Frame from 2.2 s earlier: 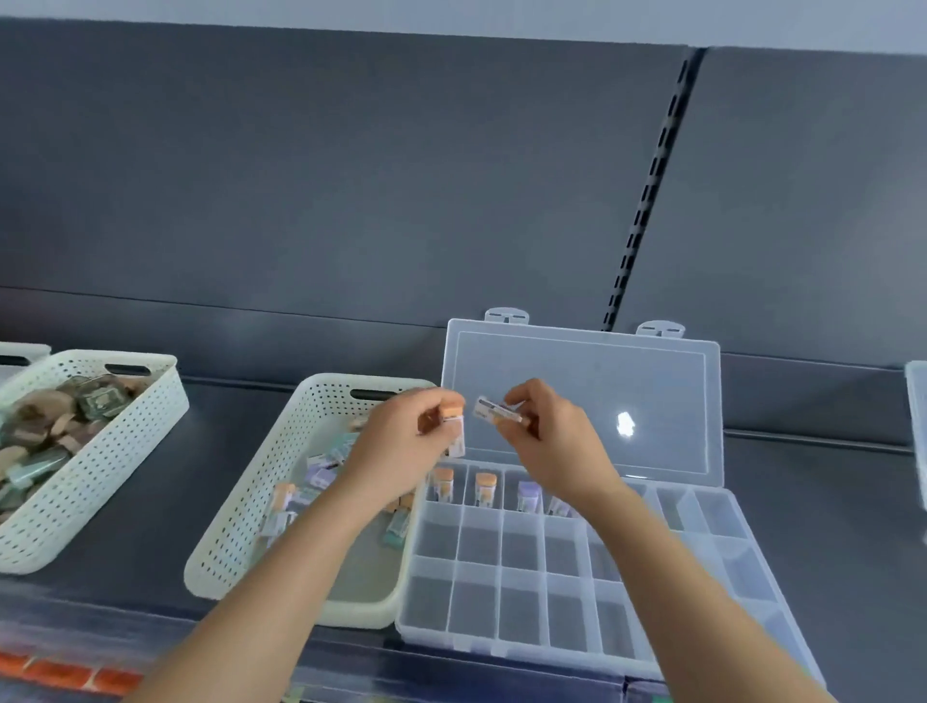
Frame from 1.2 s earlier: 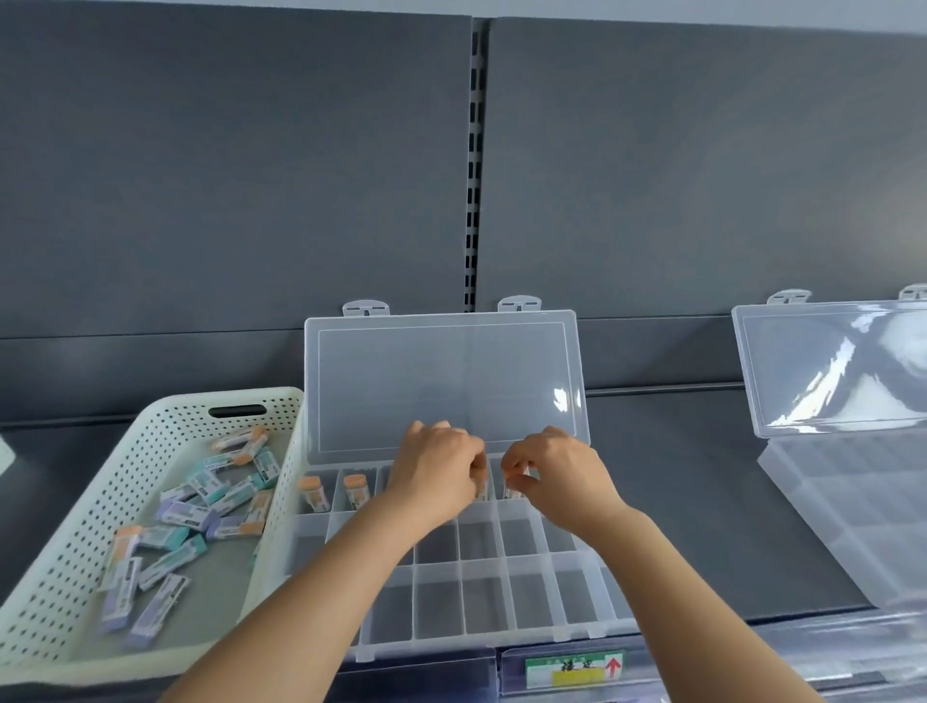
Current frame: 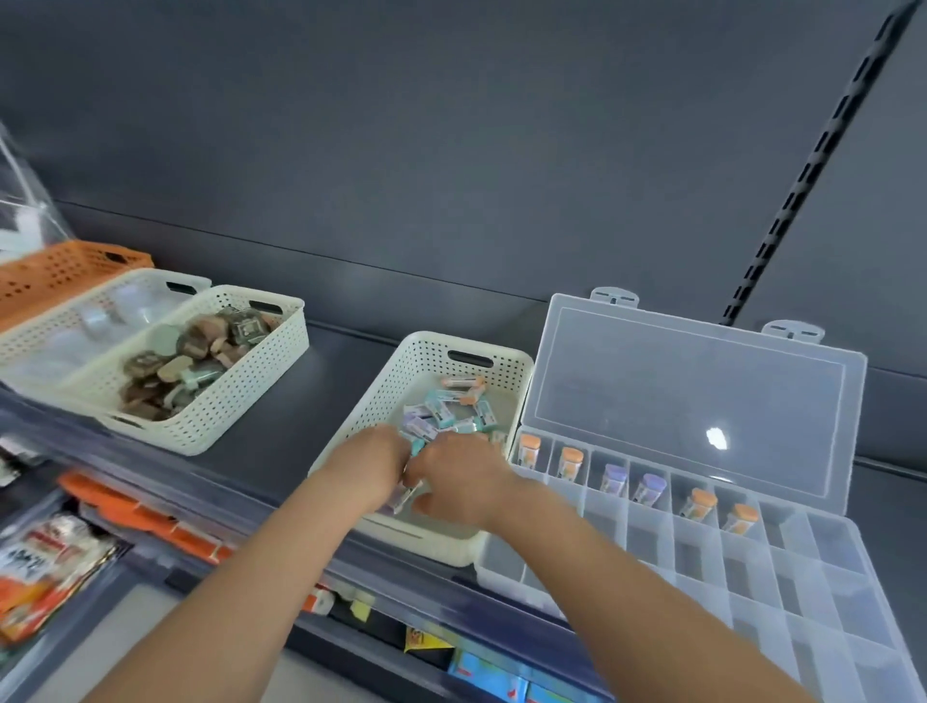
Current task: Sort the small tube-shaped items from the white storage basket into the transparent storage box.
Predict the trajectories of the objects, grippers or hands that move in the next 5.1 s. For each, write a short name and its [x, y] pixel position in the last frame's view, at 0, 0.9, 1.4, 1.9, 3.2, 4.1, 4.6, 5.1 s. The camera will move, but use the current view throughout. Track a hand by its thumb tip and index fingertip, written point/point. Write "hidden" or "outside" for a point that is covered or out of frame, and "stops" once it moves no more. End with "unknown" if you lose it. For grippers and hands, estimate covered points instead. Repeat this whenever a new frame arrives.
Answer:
purple-capped small tube: hidden [395, 402] [595, 427] [814, 509] hidden [787, 530] stops
purple-capped small tube: [406, 496] [437, 437] [632, 445] [853, 530] [838, 545] stops
teal-capped small tube: hidden hidden hidden hidden hidden hidden [463, 398] [525, 482]
teal-capped small tube: hidden hidden hidden hidden hidden hidden [500, 392] [569, 494]
left hand: [378, 469]/[389, 479] [393, 406]/[398, 399] [580, 425]/[602, 403] [817, 487]/[825, 489] [608, 433]/[610, 418] [398, 429]/[414, 425] [477, 391]/[474, 384] [538, 465]/[543, 459]
right hand: [419, 488]/[409, 478] [436, 438]/[431, 426] [640, 438]/[636, 424] [874, 523]/[863, 511] [684, 466]/[676, 444] [459, 435]/[469, 415] [501, 396]/[512, 388] [569, 483]/[570, 475]

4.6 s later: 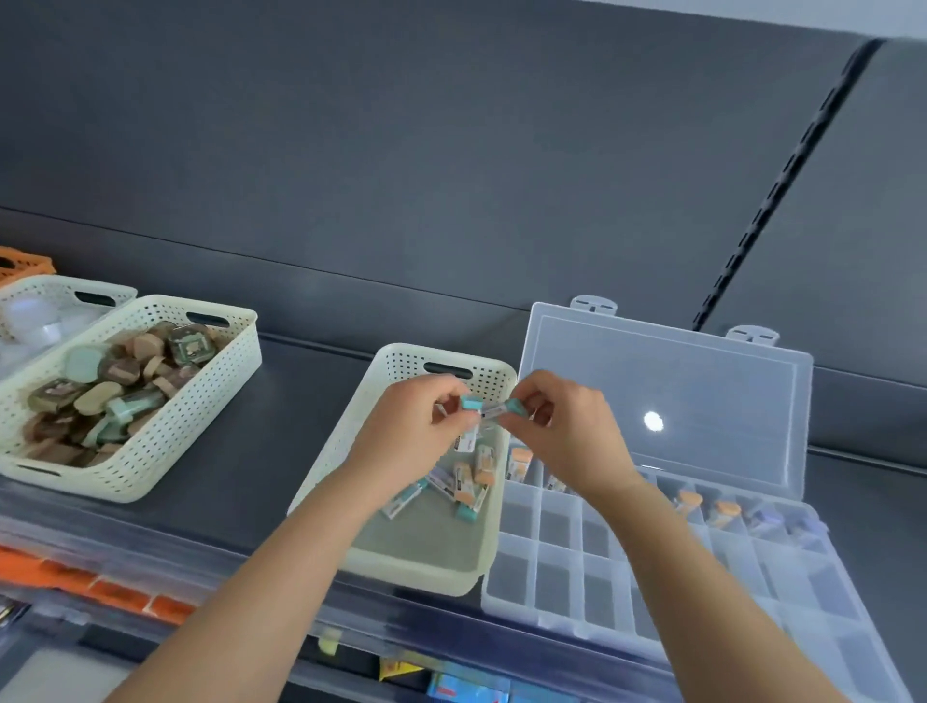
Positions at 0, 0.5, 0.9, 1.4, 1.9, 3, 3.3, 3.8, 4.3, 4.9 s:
teal-capped small tube: [469, 422] [531, 502] [527, 520] [525, 519] hidden [517, 516] stops
teal-capped small tube: [503, 410] [576, 511] [567, 529] [567, 529] hidden [563, 530] stops
teal-capped small tube: hidden hidden hidden hidden hidden [491, 443] [608, 484] [622, 534] [611, 537] hidden
orange-capped small tube: hidden hidden hidden hidden hidden [540, 437] [634, 483] [666, 551] stops
left hand: [479, 411]/[475, 404] [545, 484]/[547, 476] [553, 514]/[546, 490] [531, 504]/[537, 488] [413, 450]/[420, 466] [498, 437]/[494, 426] [611, 481]/[620, 463] [639, 513]/[639, 504] [630, 531]/[622, 509] [373, 474]/[389, 475]
right hand: [503, 415]/[513, 406] [576, 500]/[575, 491] [564, 512]/[556, 506] [561, 517]/[556, 506] [482, 476]/[477, 469] [532, 430]/[536, 423] [634, 472]/[633, 465] [659, 537]/[653, 533] [648, 536]/[640, 521] [471, 481]/[468, 468]

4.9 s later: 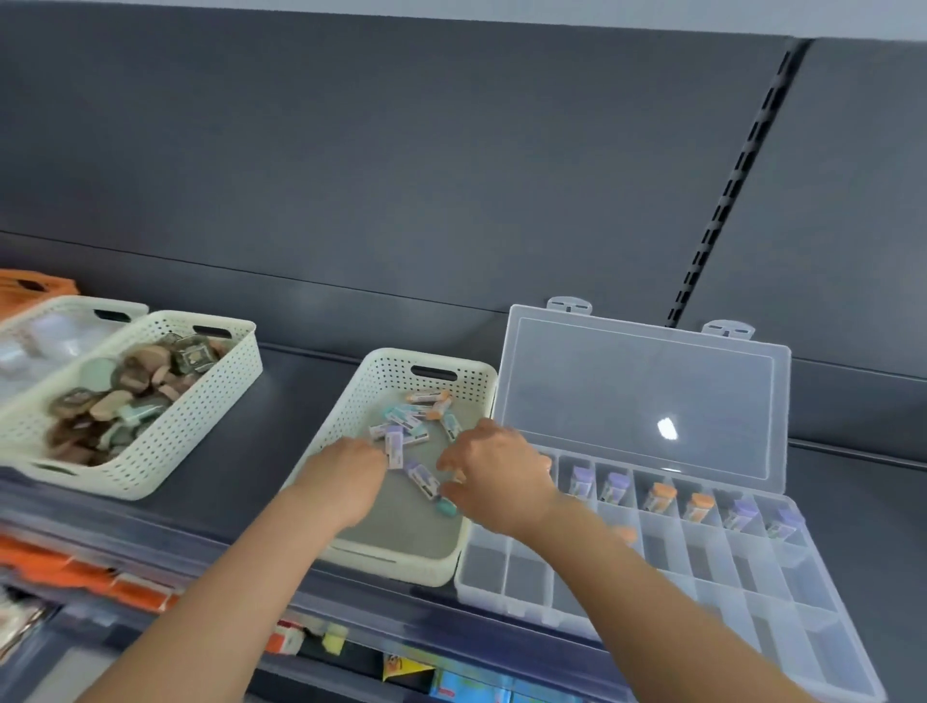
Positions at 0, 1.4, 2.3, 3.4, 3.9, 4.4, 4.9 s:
orange-capped small tube: hidden [622, 484] [673, 555] [663, 548] stops
purple-capped small tube: [423, 480] [662, 493] [704, 558] [711, 562] stops
teal-capped small tube: hidden hidden hidden hidden hidden [421, 418] [571, 448]
teal-capped small tube: hidden hidden hidden hidden hidden [441, 387] [622, 451]
left hand: [351, 469]/[369, 471] [622, 480]/[635, 467] [673, 530]/[678, 524] [377, 444]/[392, 433] [390, 420]/[400, 411] [417, 420]/[412, 404] [571, 441]/[575, 421]
right hand: [439, 473]/[439, 462] [667, 484]/[668, 479] [706, 542]/[693, 532] [452, 443]/[450, 427] [440, 407]/[447, 411] [455, 396]/[448, 376] [621, 447]/[619, 431]

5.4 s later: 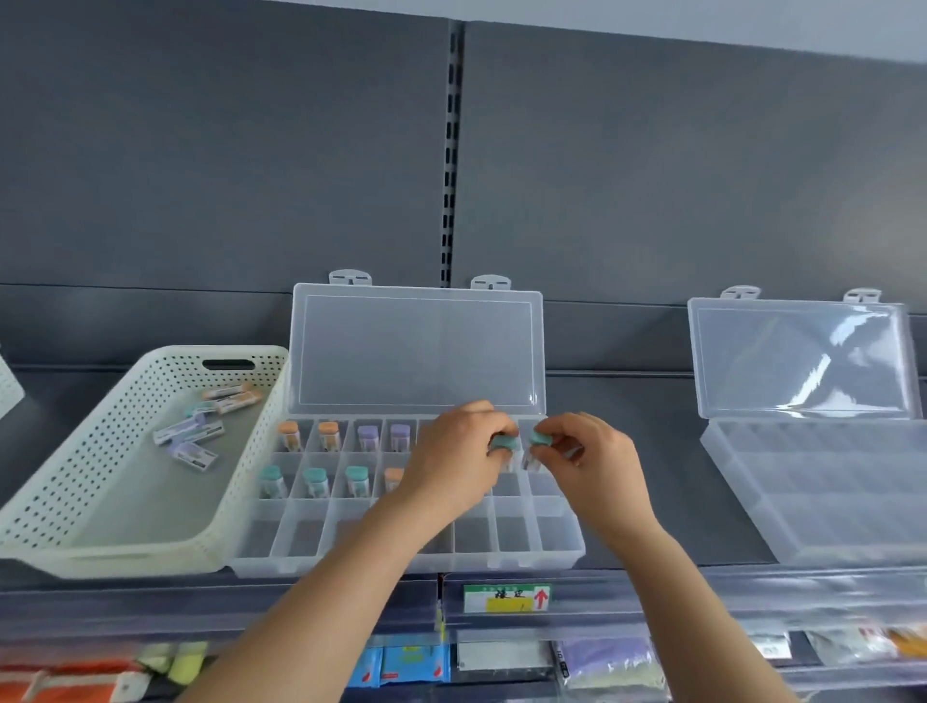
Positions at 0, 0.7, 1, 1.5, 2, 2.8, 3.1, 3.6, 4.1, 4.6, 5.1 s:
teal-capped small tube: [503, 451] [515, 477] stops
teal-capped small tube: [536, 449] [547, 479] stops
purple-capped small tube: [193, 455] [193, 455] [193, 455] [193, 455] [193, 455] [179, 441] [202, 410] [259, 510] [273, 530] [266, 534] [264, 537]
teal-capped small tube: hidden hidden hidden hidden hidden [220, 389] [256, 384] [301, 514] [313, 531] stops
left hand: [510, 438]/[519, 425] [519, 461]/[526, 449] [512, 453]/[516, 437] [281, 417]/[302, 408] [176, 447]/[188, 441] [159, 421]/[184, 421] [196, 402]/[198, 394] [261, 506]/[268, 499] [277, 504]/[285, 505] [273, 520]/[286, 503] [157, 441]/[190, 429]
right hand: [538, 448]/[536, 435] [547, 466]/[541, 454] [539, 459]/[534, 437] [387, 433]/[373, 431] [211, 425]/[208, 420] [215, 394]/[201, 367] [244, 373]/[240, 360] [292, 510]/[287, 497] [300, 522]/[294, 512] [290, 532]/[289, 501] [225, 427]/[224, 415]

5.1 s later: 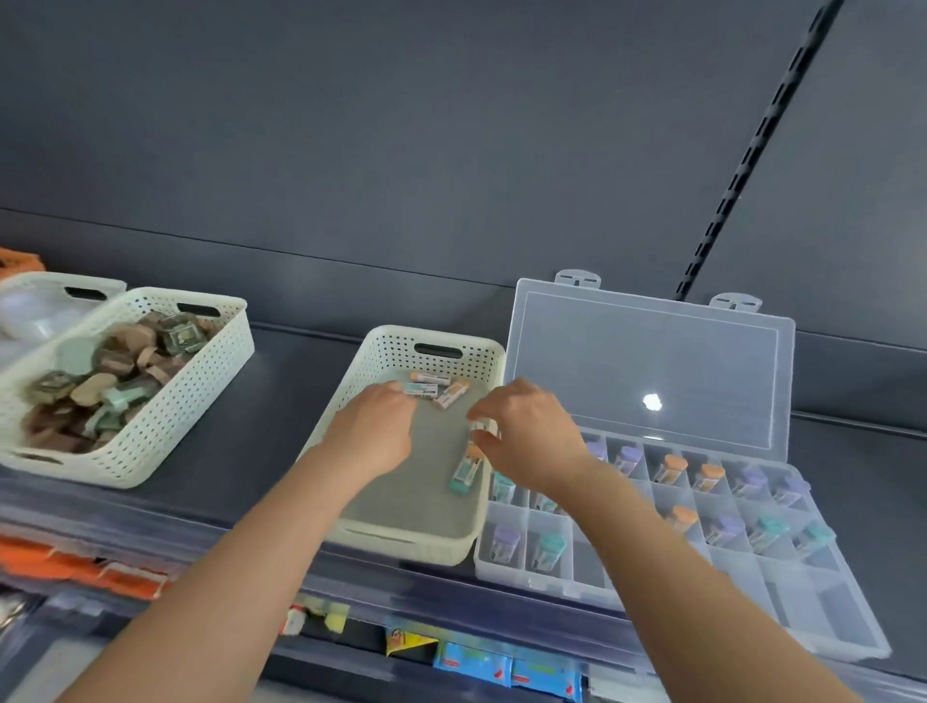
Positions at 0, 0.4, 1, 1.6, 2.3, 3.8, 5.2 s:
purple-capped small tube: [415, 406] [434, 404] [466, 400] [611, 539] [597, 557] hidden hidden
orange-capped small tube: [475, 449] [485, 434] [500, 408] [651, 541] [645, 565] hidden hidden
teal-capped small tube: [417, 388] [417, 388] [417, 388] [417, 388] [417, 388] [424, 391] [715, 552]
orange-capped small tube: [452, 393] [452, 393] [452, 393] [452, 393] [452, 393] [439, 402] [767, 562]
left hand: [391, 420]/[411, 410] [389, 406]/[399, 405] [479, 399]/[476, 387] [615, 546]/[615, 542] [596, 565]/[599, 567] [392, 391]/[401, 387] [727, 537]/[731, 518]
right hand: [472, 422]/[462, 407] [464, 421]/[464, 412] [508, 386]/[502, 368] [657, 537]/[656, 526] [641, 563]/[644, 557] [462, 390]/[453, 385] [766, 555]/[769, 545]

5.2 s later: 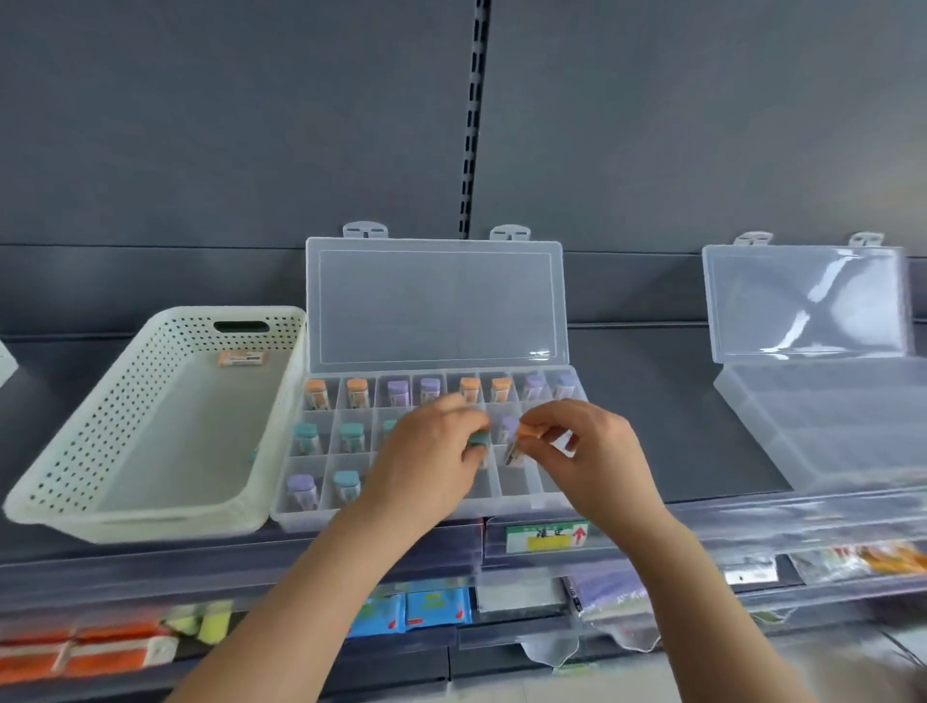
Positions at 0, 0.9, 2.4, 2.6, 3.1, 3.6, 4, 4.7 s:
teal-capped small tube: [478, 446] [479, 473] [471, 467] [471, 467] [471, 467] hidden hidden hidden
orange-capped small tube: [519, 444] [518, 476] stops
orange-capped small tube: [242, 358] [242, 358] [236, 365] [230, 344] [387, 375] [551, 449] [566, 473] [560, 468]
teal-capped small tube: hidden hidden [247, 418] [244, 398] [436, 386] [597, 444] [598, 466] [595, 474]
left hand: [487, 431]/[494, 415] [494, 456]/[495, 430] [232, 369]/[231, 366] [230, 353]/[223, 342] [390, 366]/[395, 343] [565, 428]/[563, 425] [576, 446]/[568, 443] [539, 427]/[532, 413]
right hand: [520, 438]/[519, 429] [513, 462]/[508, 447] [256, 390]/[243, 391] [250, 371]/[227, 363] [447, 390]/[450, 367] [592, 443]/[592, 427] [593, 457]/[585, 446] [565, 414]/[561, 395]

